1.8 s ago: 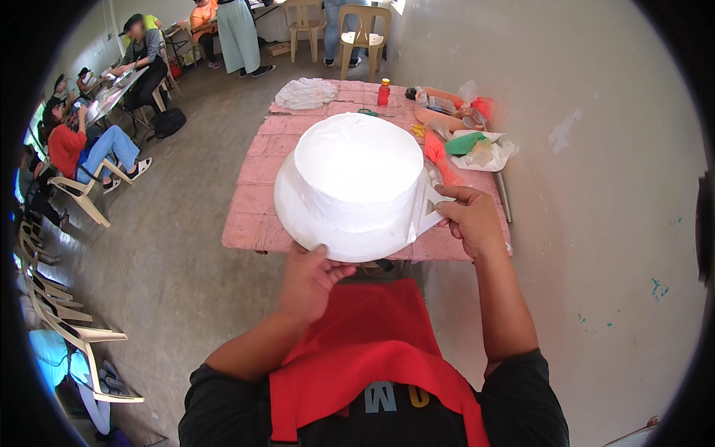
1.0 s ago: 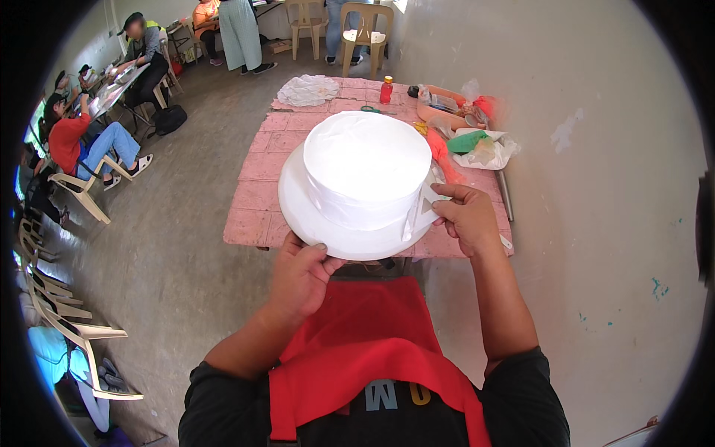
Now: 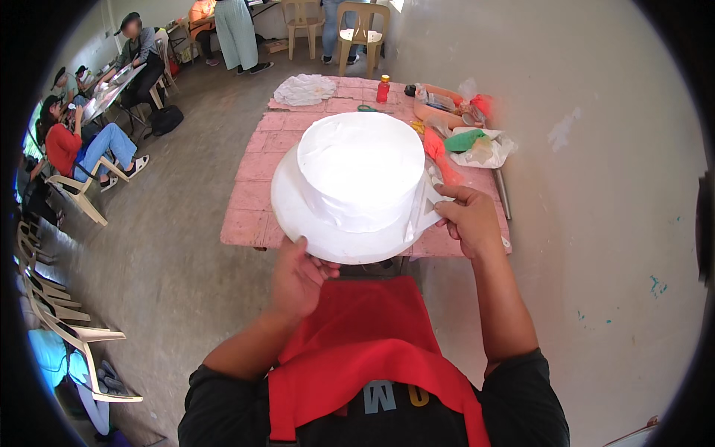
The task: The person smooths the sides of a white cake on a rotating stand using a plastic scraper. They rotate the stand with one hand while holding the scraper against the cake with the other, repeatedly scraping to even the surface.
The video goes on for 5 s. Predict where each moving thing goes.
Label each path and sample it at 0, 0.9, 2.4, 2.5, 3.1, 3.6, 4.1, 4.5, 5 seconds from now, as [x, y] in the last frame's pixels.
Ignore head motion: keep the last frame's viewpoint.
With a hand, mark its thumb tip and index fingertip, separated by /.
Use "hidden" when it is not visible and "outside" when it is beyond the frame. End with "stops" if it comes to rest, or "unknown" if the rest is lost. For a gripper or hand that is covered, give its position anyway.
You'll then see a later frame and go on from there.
triangular plastic scraper: [425, 208] [422, 210] [466, 196] [469, 194] [449, 178] [437, 172] [436, 176] [436, 178] [437, 185]
left hand: [303, 243]/[318, 225] [334, 255]/[335, 227] [313, 254]/[324, 236] [307, 250]/[318, 233] [318, 255]/[323, 238] [323, 259]/[332, 248] [335, 268]/[345, 254] [350, 271]/[353, 254] [371, 273]/[378, 259]
right hand: [438, 208]/[438, 191] [435, 209]/[434, 191] [477, 206]/[480, 189] [478, 206]/[482, 189] [452, 203]/[462, 185] [439, 196]/[450, 185] [437, 199]/[449, 187] [436, 202]/[447, 191] [438, 208]/[449, 199]

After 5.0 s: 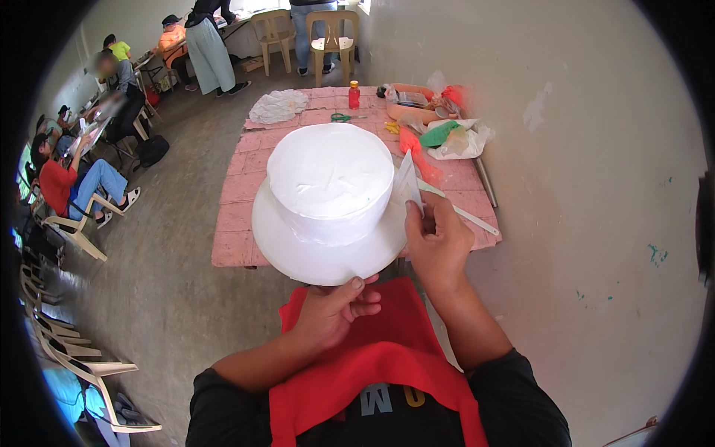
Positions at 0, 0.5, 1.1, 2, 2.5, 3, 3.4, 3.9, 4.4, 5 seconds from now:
triangular plastic scraper: [407, 183] [438, 175] [411, 169] [399, 176] [397, 180] [396, 182] [403, 185] [410, 167] [400, 171] [397, 176]
left hand: [354, 279]/[361, 264] [319, 272]/[331, 265] [270, 249]/[281, 235] [301, 271]/[312, 260] [329, 273]/[333, 262] [351, 269]/[356, 260] [365, 268]/[370, 261] [285, 263]/[309, 254] [287, 260]/[306, 249] [315, 273]/[324, 258]
right hand: [411, 207]/[420, 195] [442, 193]/[449, 188] [415, 190]/[424, 187] [404, 198]/[413, 191] [405, 201]/[413, 196] [404, 204]/[413, 199] [409, 207]/[419, 203] [415, 187]/[422, 183] [404, 194]/[415, 186] [401, 199]/[410, 190]

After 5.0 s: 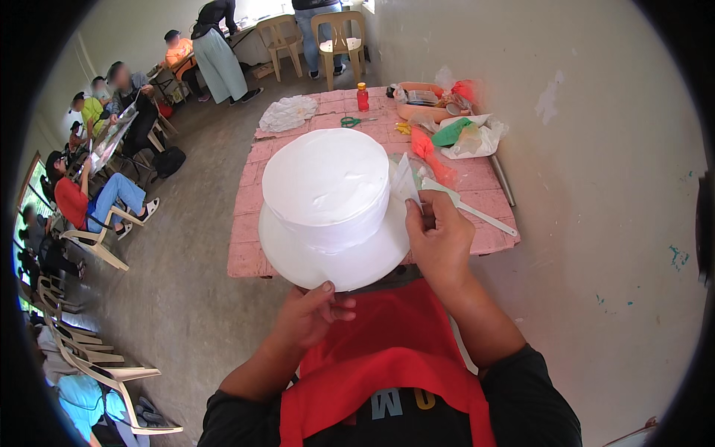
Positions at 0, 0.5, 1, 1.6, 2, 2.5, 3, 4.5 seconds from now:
triangular plastic scraper: [406, 182] [407, 185] [409, 189] [410, 196] [423, 179] [413, 185] [410, 189] [407, 198]
left hand: [326, 283]/[336, 267] [354, 285]/[357, 268] [375, 279]/[379, 265] [395, 272]/[402, 257] [324, 290]/[335, 265] [296, 264]/[311, 247] [315, 275]/[326, 255] [369, 275]/[372, 267]
right hand: [411, 205]/[420, 196] [413, 209]/[422, 199] [414, 211]/[423, 205] [415, 221]/[424, 214] [425, 202]/[436, 194] [417, 209]/[426, 200] [414, 212]/[424, 204] [412, 224]/[420, 214]

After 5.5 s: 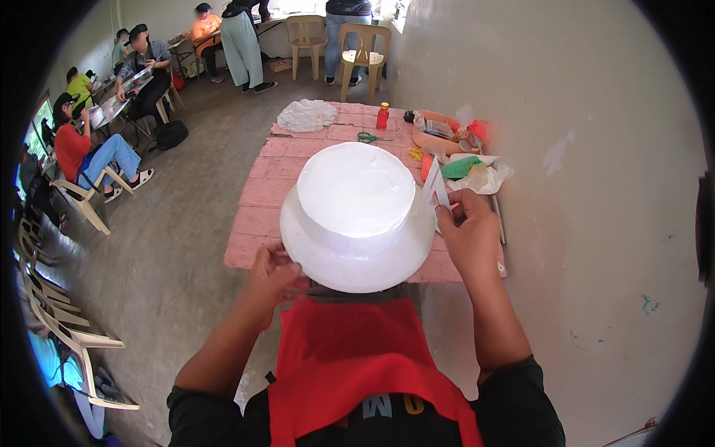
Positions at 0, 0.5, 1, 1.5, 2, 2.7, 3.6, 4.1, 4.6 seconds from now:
triangular plastic scraper: [436, 188] [431, 187] [446, 194] [443, 198] [437, 199] [432, 196] [423, 207] [424, 209] [424, 213]
left hand: [302, 266]/[291, 245] [312, 257]/[286, 219] [302, 259]/[288, 225] [303, 257]/[277, 222] [301, 259]/[286, 227] [303, 259]/[288, 229] [304, 270]/[302, 243] [308, 273]/[311, 248] [320, 283]/[324, 264]
right hand: [441, 211]/[449, 201] [440, 214]/[445, 191] [453, 214]/[461, 212] [444, 219]/[448, 209] [442, 217]/[446, 211] [433, 218]/[439, 215] [425, 226]/[432, 225] [423, 230]/[430, 229] [423, 234]/[430, 230]

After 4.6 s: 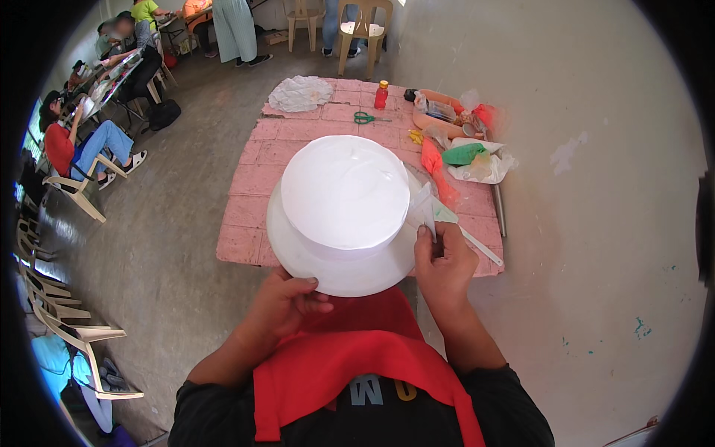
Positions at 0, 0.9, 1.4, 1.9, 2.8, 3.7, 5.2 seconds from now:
triangular plastic scraper: [423, 210] [423, 221] [442, 211] [430, 191] [424, 203] [427, 216] [440, 201]
left hand: [313, 281]/[318, 259] [346, 293]/[347, 281] [346, 298]/[345, 273] [292, 257]/[300, 240] [297, 260]/[304, 241] [319, 270]/[322, 249] [302, 258]/[309, 242]
right hand: [422, 232]/[429, 229] [421, 243]/[428, 243] [442, 233]/[447, 233] [429, 212]/[435, 213] [424, 224]/[430, 224] [425, 239]/[431, 240] [437, 219]/[445, 225]

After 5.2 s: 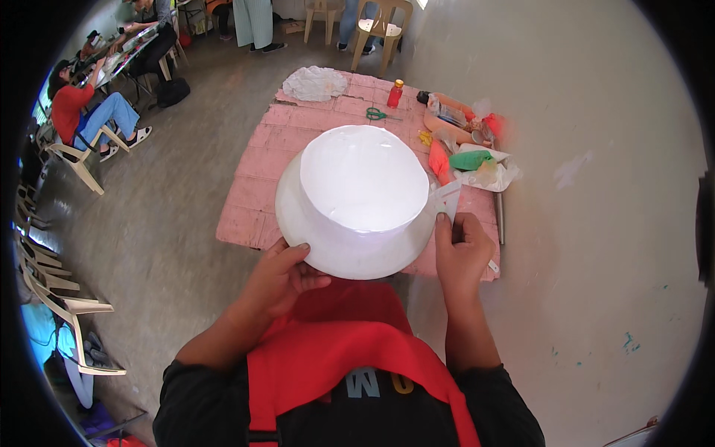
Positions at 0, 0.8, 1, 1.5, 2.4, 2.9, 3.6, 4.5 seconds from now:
triangular plastic scraper: [447, 201] [435, 209] [436, 211] [432, 216] [444, 227] [446, 190] [434, 201] [428, 214]
left hand: [305, 244]/[313, 230] [317, 253]/[323, 235] [323, 258]/[327, 236] [341, 267]/[352, 254] [372, 270]/[377, 260] [302, 232]/[315, 226] [318, 247]/[331, 237] [360, 266]/[367, 272]
right hand: [442, 218]/[449, 225] [428, 227]/[436, 231] [429, 229]/[436, 232] [426, 234]/[434, 239] [440, 244]/[448, 246] [443, 209]/[448, 213] [431, 221]/[439, 222] [428, 235]/[436, 234]

